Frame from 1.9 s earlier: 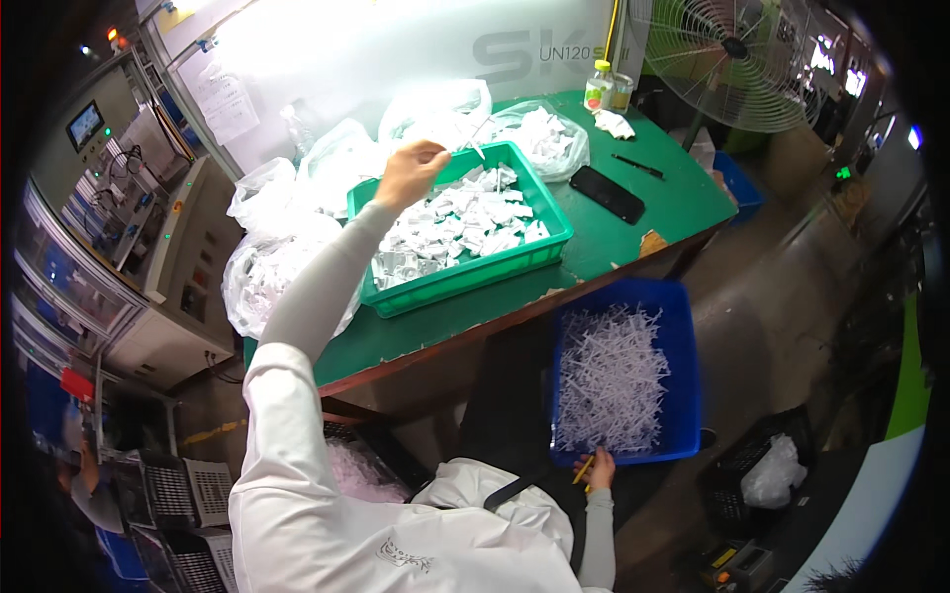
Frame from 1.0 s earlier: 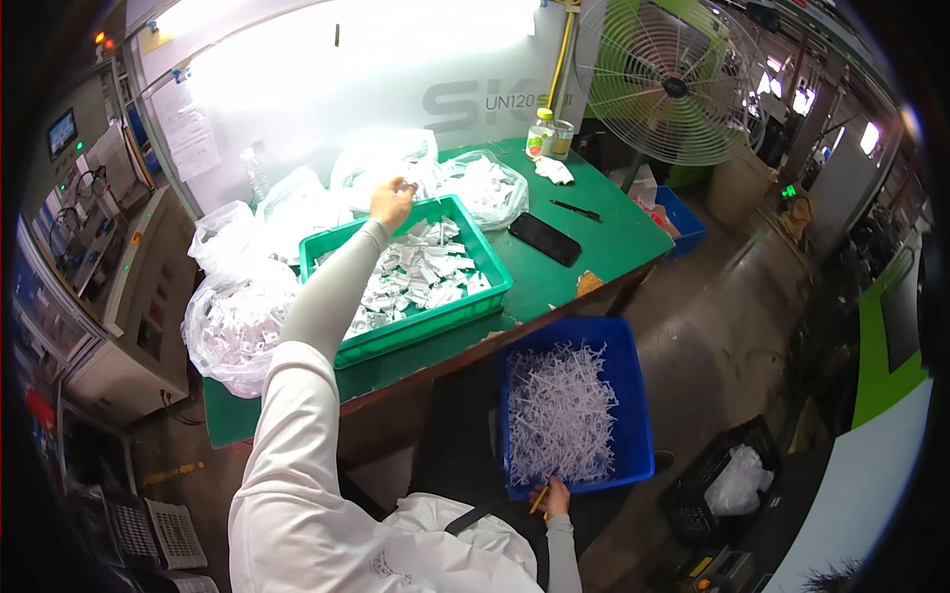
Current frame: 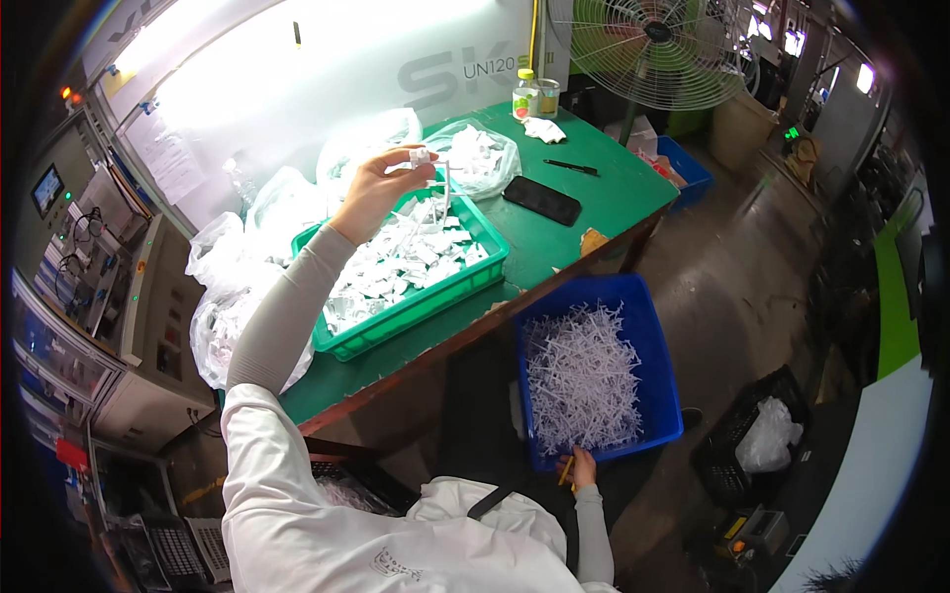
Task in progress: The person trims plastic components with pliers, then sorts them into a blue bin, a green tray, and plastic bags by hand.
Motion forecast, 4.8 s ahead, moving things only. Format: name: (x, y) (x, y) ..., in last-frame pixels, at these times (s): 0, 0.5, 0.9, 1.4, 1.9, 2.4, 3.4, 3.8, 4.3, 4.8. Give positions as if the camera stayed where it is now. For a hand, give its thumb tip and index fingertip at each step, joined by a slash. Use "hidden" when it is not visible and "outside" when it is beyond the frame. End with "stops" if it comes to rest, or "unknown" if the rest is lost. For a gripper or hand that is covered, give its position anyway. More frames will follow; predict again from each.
yellow-handled cutting pliers: (568, 468) (561, 467) (563, 460) (560, 451) (559, 449) (558, 449) (563, 445) stops
white plastic sprue with parts: (444, 178) (571, 409) (561, 412) (571, 411) (570, 410) (569, 410) (572, 415) (571, 413) (573, 417) (581, 420)
left hand: (429, 170)/(434, 165) (565, 407)/(575, 402) (557, 405)/(561, 404) (554, 418)/(558, 410) (553, 421)/(555, 414) (554, 421)/(555, 415) (558, 416)/(555, 419) (558, 415)/(557, 419) (557, 420)/(555, 424) (562, 424)/(558, 428)
right hand: (576, 446)/(571, 447) (567, 444)/(563, 446) (568, 441)/(563, 445) (554, 443)/(553, 443) (555, 444)/(553, 444) (555, 444)/(553, 447) (558, 443)/(575, 430) stops

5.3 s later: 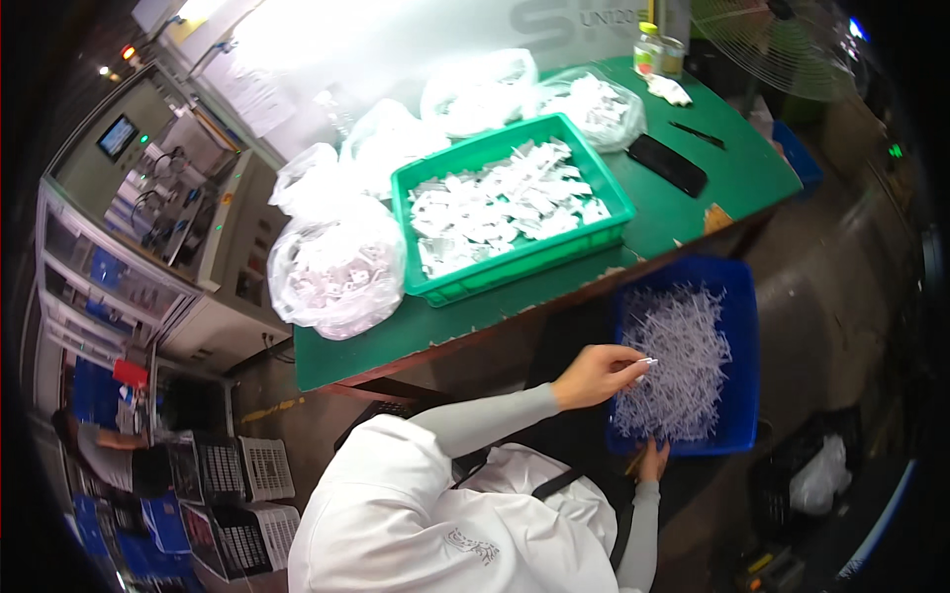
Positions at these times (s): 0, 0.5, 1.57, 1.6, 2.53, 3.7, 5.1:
yellow-handled cutting pliers: (637, 461) (638, 449) (640, 455) (639, 455) (636, 433) hidden (637, 433)
white plastic sprue with parts: hidden hidden (536, 133) (539, 127) (656, 389) stops
small white trimmed plastic pieces: (649, 362) (298, 194) hidden hidden hidden hidden hidden
left hand: (646, 367)/(647, 368) (295, 183)/(302, 184) (533, 151)/(530, 146) (541, 153)/(538, 148) (641, 400)/(644, 395) stops
right hand: (655, 437)/(668, 435) (646, 427)/(656, 425) (654, 436)/(653, 434) (654, 436)/(653, 434) (634, 428)/(635, 426) unknown

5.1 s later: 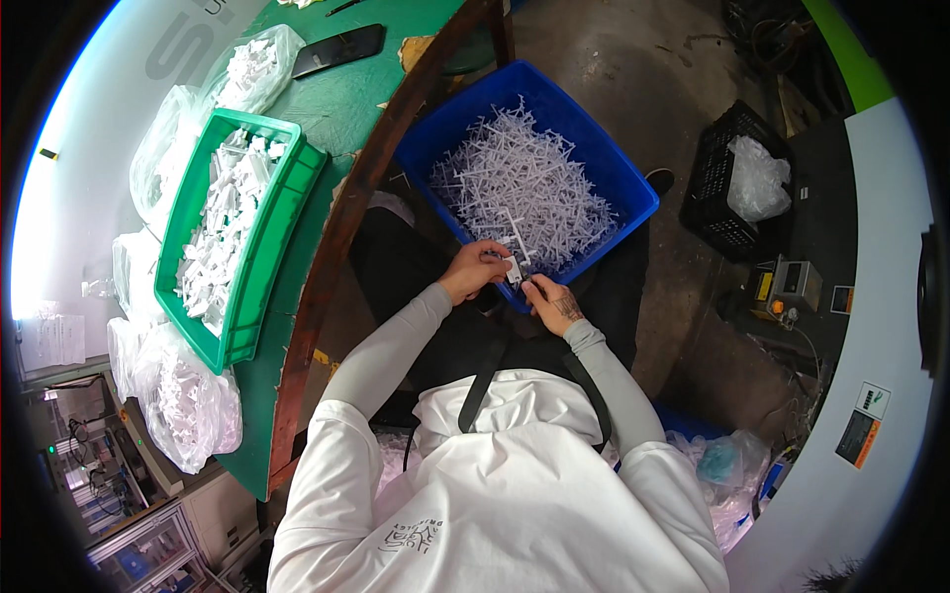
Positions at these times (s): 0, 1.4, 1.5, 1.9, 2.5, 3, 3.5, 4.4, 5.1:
yellow-handled cutting pliers: (533, 288) (536, 281) (536, 279) (536, 282) (538, 278) (537, 281) (549, 285) (565, 292) (568, 293)
small white trimmed plastic pieces: hidden (500, 259) (497, 257) (493, 257) (510, 274) (509, 281) (501, 238) (113, 355) hidden
left hand: (510, 265)/(508, 258) (496, 239)/(503, 244) (495, 237)/(502, 242) (492, 239)/(497, 243) (510, 254)/(514, 260) (511, 260)/(515, 267) (501, 238)/(507, 244) (106, 353)/(108, 350) (263, 248)/(248, 219)
right hand: (525, 285)/(528, 289) (529, 280)/(533, 279) (530, 279)/(534, 273) (526, 283)/(535, 258) (533, 277)/(539, 256) (532, 280)/(536, 268) (548, 268)/(565, 248) (558, 269)/(562, 263) (561, 269)/(562, 272)

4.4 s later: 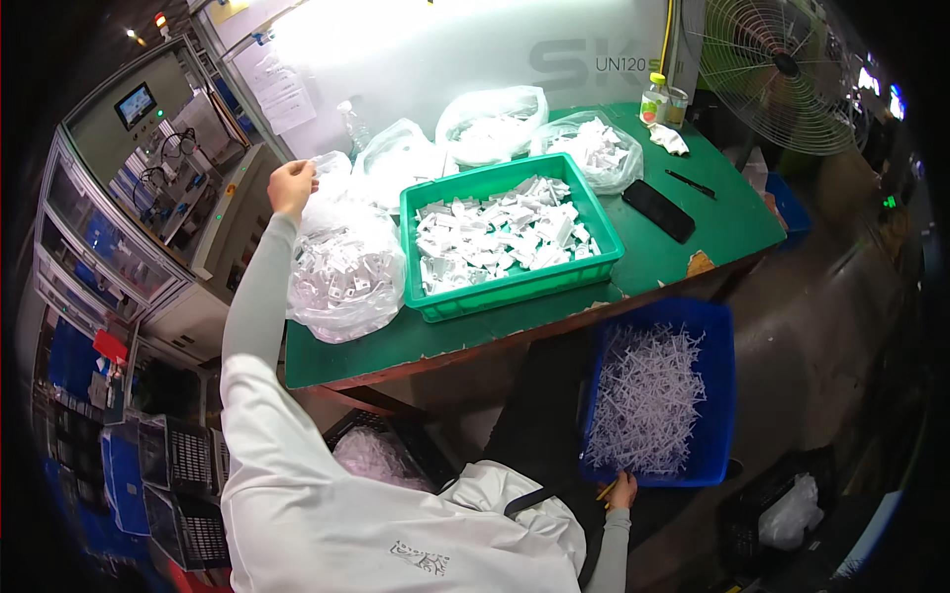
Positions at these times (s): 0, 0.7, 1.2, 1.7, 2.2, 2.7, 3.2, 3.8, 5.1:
yellow-handled cutting pliers: (609, 488) (610, 490) (611, 490) (606, 489) (608, 491) (602, 480) (611, 482) (626, 465) (609, 460)
white plastic sprue with parts: hidden (506, 242) (439, 176) (440, 164) (477, 156) (581, 183) (622, 457) (648, 441) (634, 432)
left hand: (310, 162)/(311, 163) (506, 271)/(511, 241) (427, 183)/(430, 178) (439, 164)/(437, 164) (483, 161)/(466, 149) (576, 183)/(587, 170) (632, 447)/(632, 439) (621, 447)/(619, 445) (619, 437)/(623, 430)
right hand: (621, 469)/(624, 468) (623, 471)/(620, 474) (622, 471)/(621, 470) (619, 471)/(619, 469) (619, 472)/(620, 470) (612, 464)/(610, 464) (605, 464)/(613, 457) (630, 450)/(627, 454) (613, 452)/(604, 456)

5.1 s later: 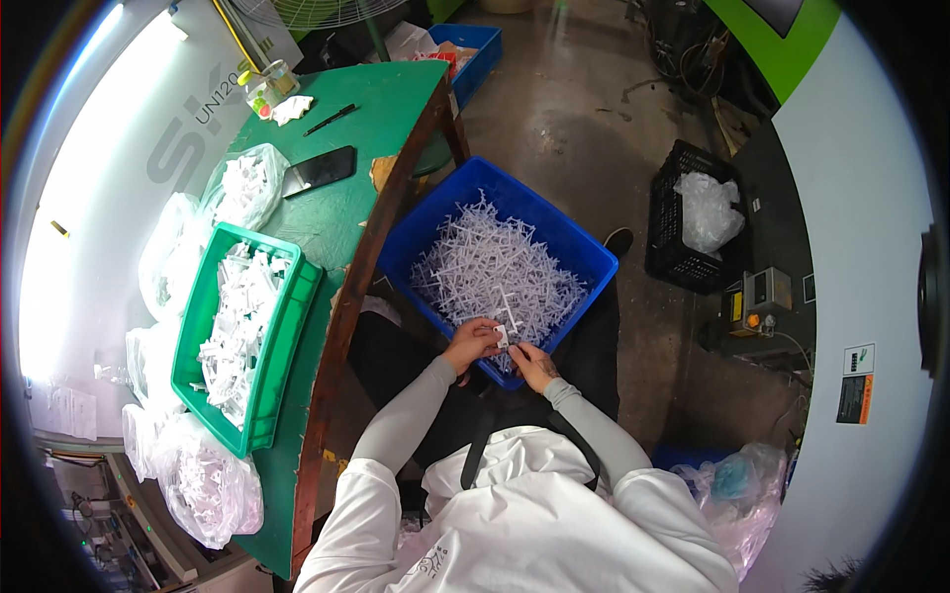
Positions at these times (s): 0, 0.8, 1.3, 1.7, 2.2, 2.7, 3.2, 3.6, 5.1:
yellow-handled cutting pliers: (517, 354) (512, 355) (519, 350) (516, 354) (523, 358) (546, 356) (553, 348) (523, 320) (355, 168)
small white trimmed plastic pieces: hidden (485, 343) (496, 344) (494, 349) (485, 336) (239, 435) hidden hidden hidden
left hand: (500, 334)/(498, 325) (487, 322)/(489, 324) (496, 329)/(500, 332) (495, 334)/(498, 338) (490, 326)/(493, 329) (233, 430)/(229, 420) (133, 430)/(137, 430) (237, 415)/(220, 398) (272, 503)/(236, 499)
right hand: (510, 348)/(511, 356) (509, 349)/(513, 352) (513, 347)/(520, 333) (510, 349)/(515, 342) (517, 338)/(527, 325) (535, 328)/(534, 330) (533, 325)/(535, 323) (500, 293)/(498, 295) (345, 180)/(352, 167)

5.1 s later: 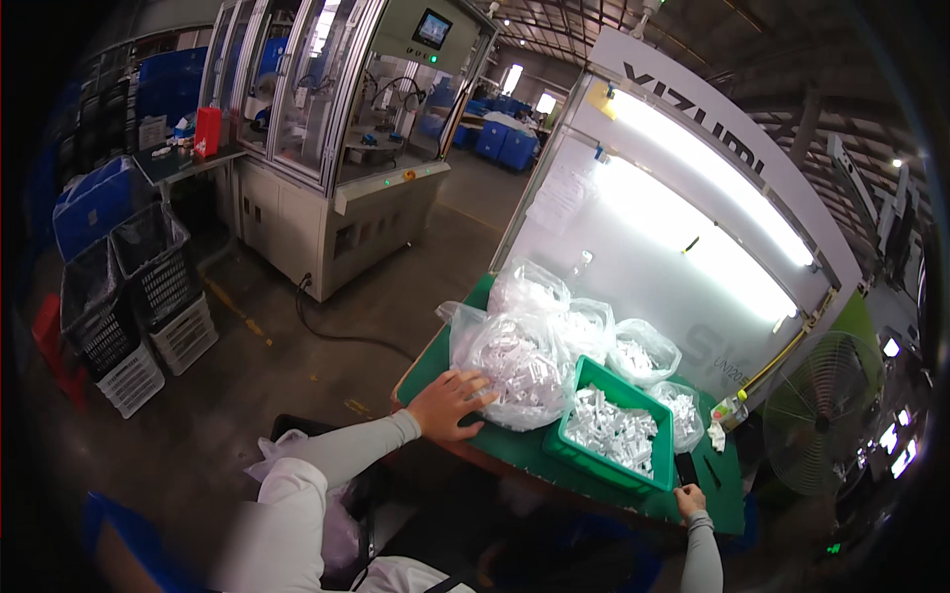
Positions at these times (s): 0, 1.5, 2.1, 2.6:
yellow-handled cutting pliers: (681, 495) (670, 489) (669, 486) (657, 483)
left hand: (480, 425)/(498, 396) (472, 425)/(487, 397) (469, 425)/(484, 396) (425, 421)/(419, 397)
right hand: (675, 491)/(681, 492) (663, 481)/(672, 479) (663, 479)/(671, 477) (656, 481)/(665, 475)

